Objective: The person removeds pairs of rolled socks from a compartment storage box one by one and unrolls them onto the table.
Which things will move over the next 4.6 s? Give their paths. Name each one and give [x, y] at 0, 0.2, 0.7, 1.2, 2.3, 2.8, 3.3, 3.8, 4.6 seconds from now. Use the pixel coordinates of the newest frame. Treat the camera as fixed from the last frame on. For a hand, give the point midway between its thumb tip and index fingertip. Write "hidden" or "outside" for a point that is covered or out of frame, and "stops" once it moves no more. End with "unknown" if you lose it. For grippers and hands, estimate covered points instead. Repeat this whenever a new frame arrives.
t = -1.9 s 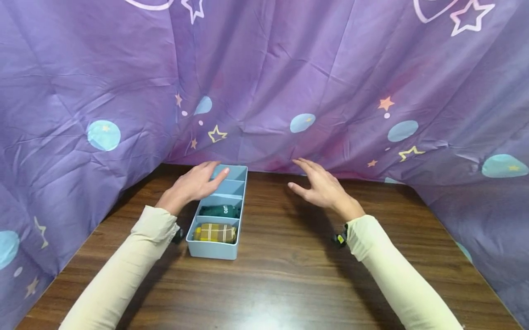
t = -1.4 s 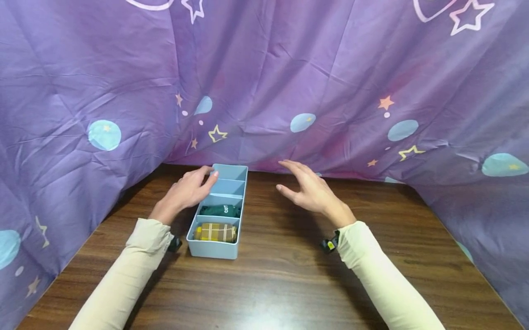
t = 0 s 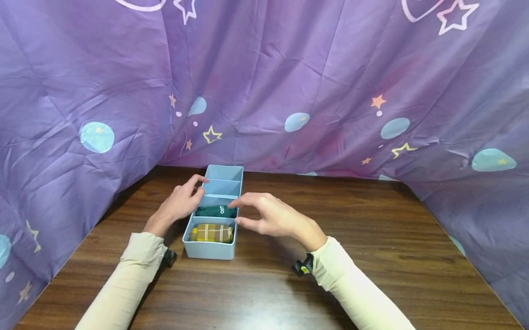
yellow plaid sock: [212, 234] [212, 234] [212, 234] [207, 233] [207, 233] [210, 229] [211, 223] [214, 222] [222, 211]
right hand: [242, 213] [236, 223] [228, 230] [226, 232] [225, 232] [226, 226] [228, 219] [230, 217] [240, 208]

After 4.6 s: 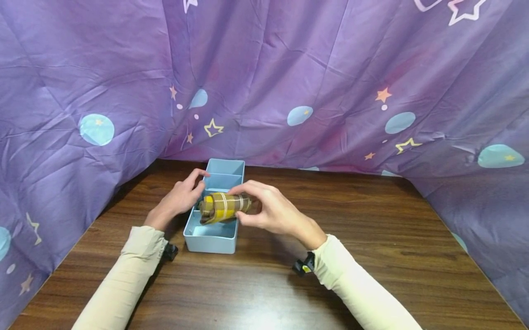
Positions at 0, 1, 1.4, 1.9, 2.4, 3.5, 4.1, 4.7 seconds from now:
yellow plaid sock: [223, 206] [257, 211] [266, 222] [265, 222] [271, 223] [267, 213] stops
yellow plaid sock: hidden hidden [271, 237] [271, 237] [273, 236] [279, 234] [281, 235] [279, 228]
left hand: [216, 177] [216, 177] [215, 178] [219, 172] [277, 223] [284, 245] stops
right hand: [241, 203] [274, 210] [280, 217] [280, 216] [281, 212] [280, 212] [279, 207] [281, 205]

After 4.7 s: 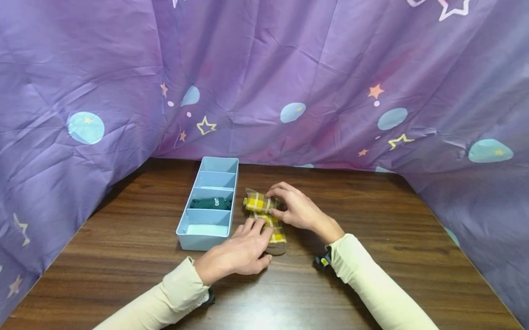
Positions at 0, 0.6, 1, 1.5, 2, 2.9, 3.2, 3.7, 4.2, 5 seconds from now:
yellow plaid sock: [273, 225] [271, 221] [270, 218] [267, 215] stops
left hand: [279, 242] [280, 240] [279, 240] [279, 242] [280, 243] [280, 244] [280, 244] [280, 245] [282, 249] [287, 254]
right hand: [275, 203] [277, 202] [278, 201] [279, 193] [280, 193] [280, 186] [280, 185] [281, 183] [281, 183] [286, 177]

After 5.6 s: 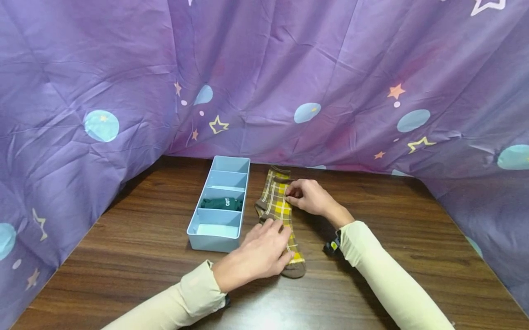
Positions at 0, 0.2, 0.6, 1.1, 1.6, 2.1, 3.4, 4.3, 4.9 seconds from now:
yellow plaid sock: [266, 217] [266, 216] [266, 213] [272, 212] [274, 206] [277, 204] [276, 205] [278, 223] [278, 223]
yellow plaid sock: [279, 213] [280, 211] [281, 212] [283, 214] [290, 219] [301, 219] [301, 218] [302, 196] [302, 196]
left hand: [297, 241] [296, 232] [292, 226] [291, 226] [293, 226] [291, 230] [292, 236] [234, 174] [217, 176]
right hand: [294, 196] [293, 199] [289, 205] [295, 205] [302, 205] [311, 201] [310, 200] [305, 194] [279, 202]

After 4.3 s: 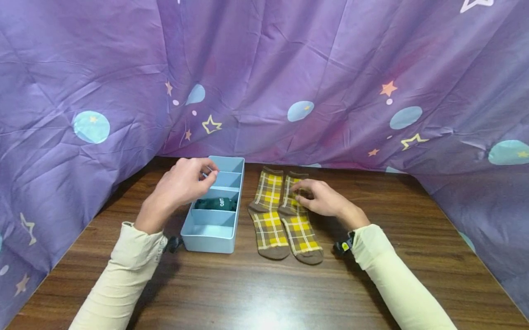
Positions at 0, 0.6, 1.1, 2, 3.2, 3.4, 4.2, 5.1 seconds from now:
left hand: [228, 174] [211, 176] stops
right hand: [300, 193] [274, 202] [253, 206] [230, 200] [229, 206] [229, 206] [230, 206] [234, 207]

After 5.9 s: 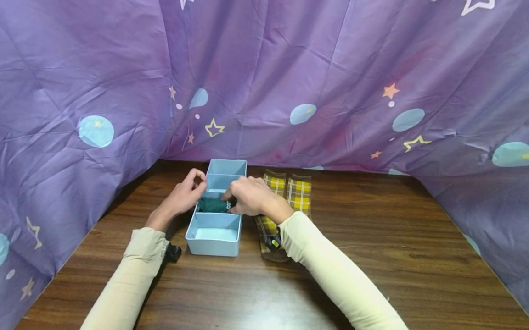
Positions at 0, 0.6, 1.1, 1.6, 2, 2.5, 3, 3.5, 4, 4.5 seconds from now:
rolled dark green socks: [215, 205] [216, 203] [217, 198] [220, 193] [224, 193] [235, 189] [265, 193] [295, 195] [325, 208] [339, 218]
left hand: [215, 182] [215, 182] [215, 182] [214, 182] [215, 181] [214, 181] [214, 181] [215, 181] [215, 179] [268, 192]
right hand: [233, 206] [233, 203] [234, 199] [238, 195] [242, 193] [250, 191] [278, 194] [307, 196] [336, 203] [349, 214]

